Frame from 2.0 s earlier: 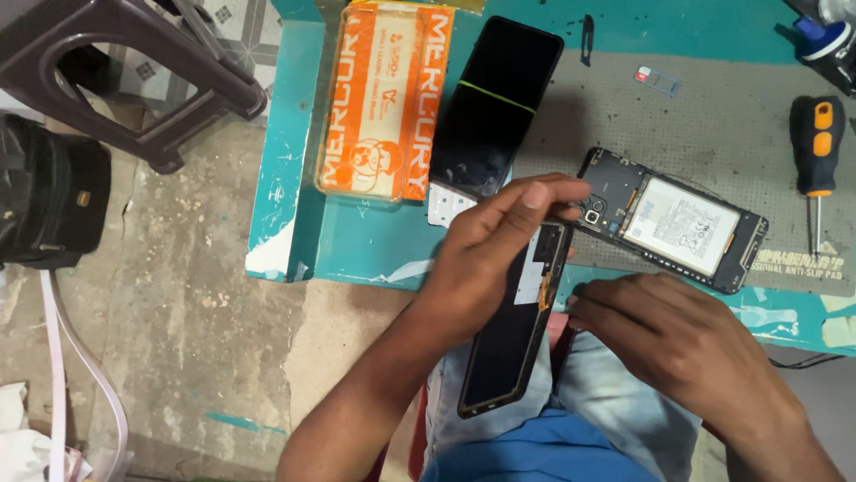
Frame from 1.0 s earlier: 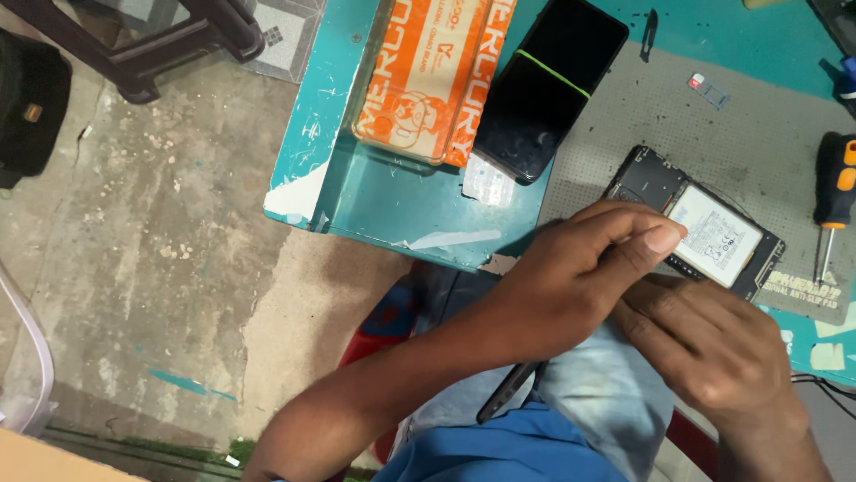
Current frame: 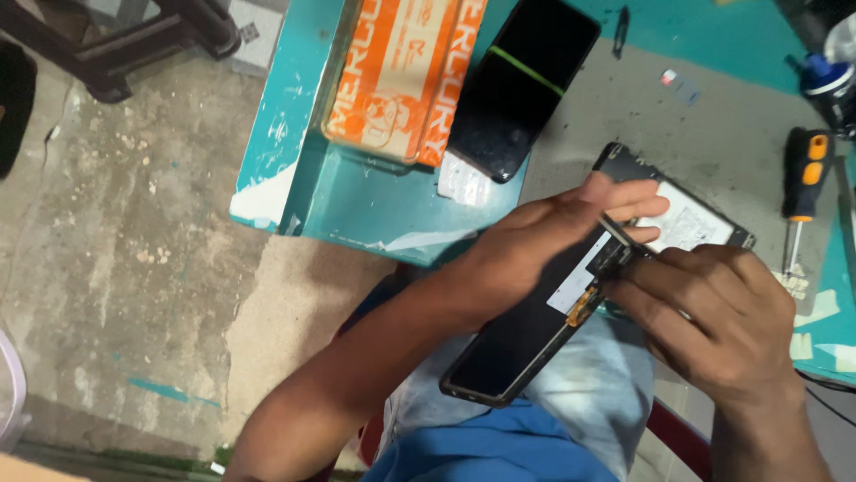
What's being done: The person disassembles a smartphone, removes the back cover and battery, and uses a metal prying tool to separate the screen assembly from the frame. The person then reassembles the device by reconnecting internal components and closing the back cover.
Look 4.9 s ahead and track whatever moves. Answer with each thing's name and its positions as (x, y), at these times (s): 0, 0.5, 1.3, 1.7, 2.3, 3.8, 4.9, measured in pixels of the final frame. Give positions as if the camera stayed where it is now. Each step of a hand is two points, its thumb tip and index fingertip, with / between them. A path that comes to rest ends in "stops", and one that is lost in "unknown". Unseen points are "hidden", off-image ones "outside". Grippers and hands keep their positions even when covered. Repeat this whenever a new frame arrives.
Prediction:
black phone back cover: (538, 315) (636, 213) (650, 234) (648, 233) (646, 238) (650, 240) (669, 255)
left hand: (590, 184)/(655, 196) (626, 316)/(633, 267) (606, 266)/(617, 254) (606, 262)/(616, 255) (606, 267)/(603, 272) (612, 265)/(614, 256) (629, 267)/(665, 239)
right hand: (634, 293)/(621, 283) (737, 237)/(728, 246) (681, 256)/(728, 260) (683, 258)/(694, 255) (671, 258)/(710, 251) (693, 280)/(708, 254) (685, 269)/(706, 268)

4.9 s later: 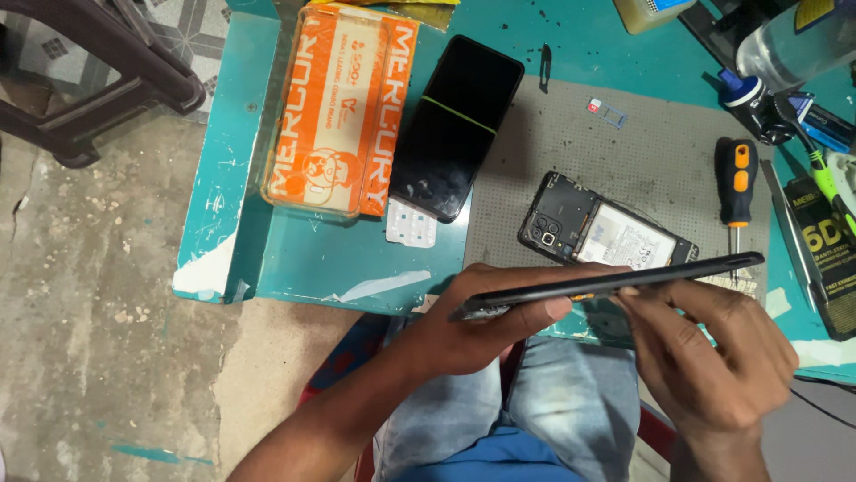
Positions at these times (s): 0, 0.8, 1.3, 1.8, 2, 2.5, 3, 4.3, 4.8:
black phone back cover: (605, 285) (604, 287) (553, 277) (508, 275) (508, 274) (519, 286) (501, 293) (454, 268) (418, 214)
left hand: (563, 304)/(596, 273) (565, 306)/(606, 269) (539, 299)/(548, 298) (520, 296)/(533, 281) (519, 295)/(530, 282) (525, 301)/(529, 296) (514, 308)/(521, 298) (475, 273)/(486, 273) (449, 243)/(459, 189)
right hand: (626, 293)/(642, 293) (625, 294)/(630, 293) (630, 293)/(639, 281) (815, 361)/(847, 357) (763, 375)/(790, 362) (671, 349)/(691, 323) (670, 345)/(690, 336) outside (832, 264)/(853, 261)

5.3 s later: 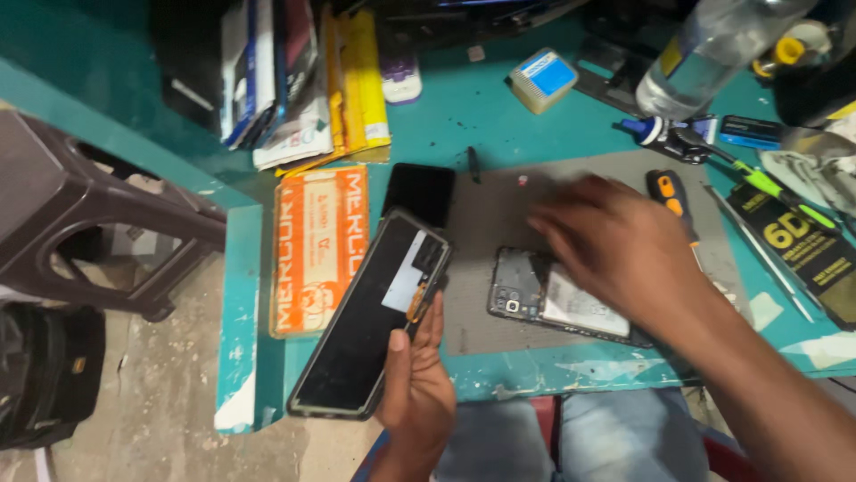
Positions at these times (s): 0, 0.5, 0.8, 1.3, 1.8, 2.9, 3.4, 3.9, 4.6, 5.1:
black phone back cover: (372, 315) (374, 315) (382, 315) (475, 311) (432, 306) (363, 285) (359, 296) (356, 291) (354, 298) (363, 289)
small metal prying blade: (473, 165) (472, 154) (543, 162) hidden hidden (415, 382) (410, 387) (423, 385) (431, 382) (421, 387)
left hand: (400, 336)/(406, 289) (400, 339)/(393, 283) (415, 358)/(398, 311) (458, 356)/(477, 337) (415, 369)/(430, 335) (359, 337)/(370, 322) (363, 349)/(363, 327) (367, 345)/(359, 332) (359, 346)/(356, 325) (366, 339)/(368, 320)
right hand: (552, 236)/(549, 216) (470, 179)/(483, 181) (544, 201)/(544, 204) (579, 346)/(581, 338) (617, 436)/(621, 421) (412, 421)/(406, 402) (408, 419)/(404, 401) (429, 417)/(430, 393) (451, 383)/(449, 378) (449, 380)/(445, 375)

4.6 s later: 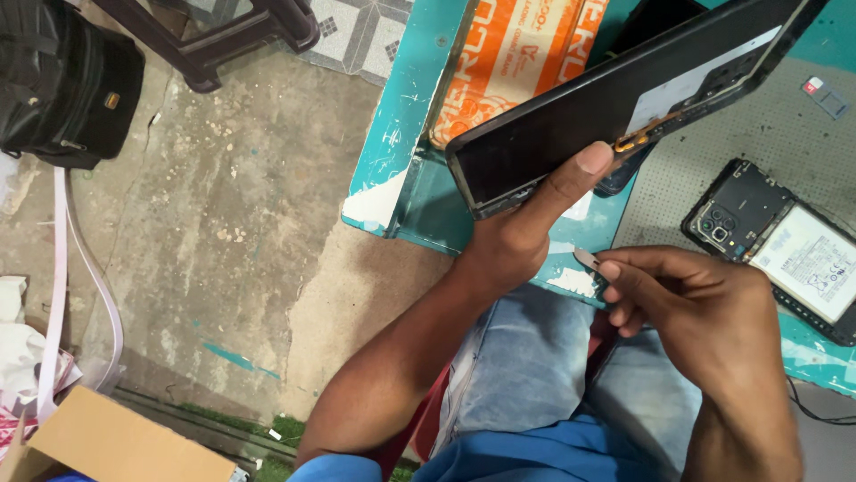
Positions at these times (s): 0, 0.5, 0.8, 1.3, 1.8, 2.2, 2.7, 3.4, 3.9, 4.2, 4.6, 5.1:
black phone back cover: (629, 107) (629, 104) (630, 100) (631, 105) (637, 103) (639, 103) (645, 100) (647, 102) (645, 97) (638, 96) stops
small metal prying blade: (587, 260) (584, 259) (617, 242) stops
left hand: (592, 175)/(607, 146) (594, 172)/(605, 150) (596, 179)/(611, 149) (597, 165)/(608, 148) (600, 168)/(610, 152) (606, 169)/(613, 158) (603, 185)/(619, 160) (604, 180)/(624, 154) (608, 166)/(616, 155) (601, 167)/(611, 151) (604, 167)/(613, 148) (602, 174)/(611, 147)
right hand: (614, 268)/(606, 263) (616, 265)/(604, 258) (629, 250)/(638, 238) (629, 262)/(645, 238) (576, 270)/(582, 250) (585, 271)/(593, 252) (578, 276)/(589, 252) (576, 281)/(587, 257) (570, 281)/(581, 248) (569, 280)/(579, 250) (570, 274)/(583, 246) (572, 275)/(577, 243)

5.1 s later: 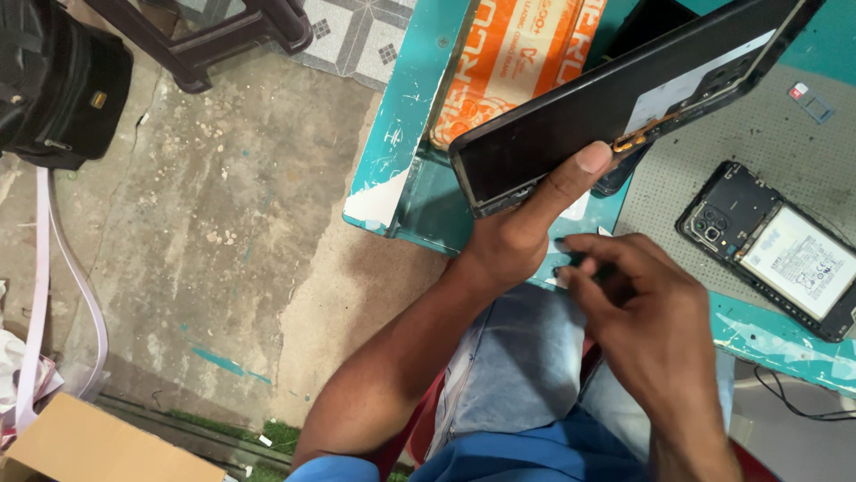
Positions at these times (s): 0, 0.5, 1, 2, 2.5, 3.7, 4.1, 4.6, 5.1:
black phone back cover: (629, 103) (633, 105) (638, 108) (639, 111) (646, 111) (652, 99) stops
small metal prying blade: (603, 232) (603, 232) (603, 232) (603, 232) (603, 232) (614, 259) (575, 265) (566, 257) (564, 250)
left hand: (595, 177)/(603, 151) (593, 172)/(603, 148) (602, 179)/(612, 154) (607, 172)/(617, 174) (611, 172)/(621, 173) (606, 179)/(614, 150) (604, 174)/(616, 157) stops
right hand: (565, 275)/(569, 245) (570, 275)/(575, 253) (569, 264)/(583, 259) (568, 271)/(589, 263) (573, 269)/(590, 262) (634, 284)/(651, 274) (582, 297)/(587, 260) (572, 301)/(571, 259) (566, 282)/(567, 257)

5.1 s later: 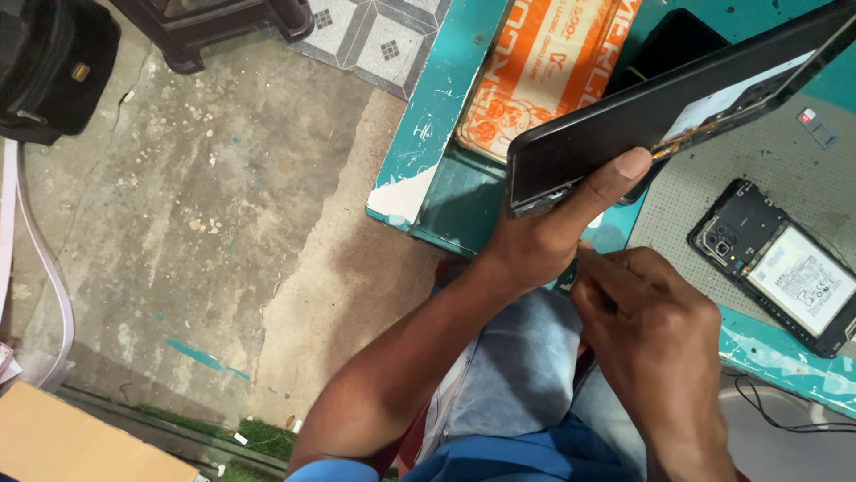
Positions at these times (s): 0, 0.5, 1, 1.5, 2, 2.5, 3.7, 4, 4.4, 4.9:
black phone back cover: (682, 107) (682, 111) (673, 109) (652, 114) (577, 144) (607, 117) (751, 233) (767, 283) outside outside
small metal prying blade: (582, 246) (584, 268) (587, 248) (624, 227) (624, 227) (624, 227) (624, 227) (624, 227) (624, 227) hidden
left hand: (637, 169)/(644, 165) (637, 168)/(644, 165) (631, 169)/(637, 163) (598, 187)/(626, 159) (573, 178)/(585, 153) (577, 181)/(600, 154) (755, 287)/(747, 283) (788, 367)/(799, 301) outside outside
right hand: (580, 278)/(583, 255) (587, 303)/(589, 276) (604, 274)/(605, 246) (660, 255)/(659, 234) (554, 248)/(561, 246) (595, 259)/(594, 251) outside/(855, 334) (826, 383)/(853, 400) outside outside

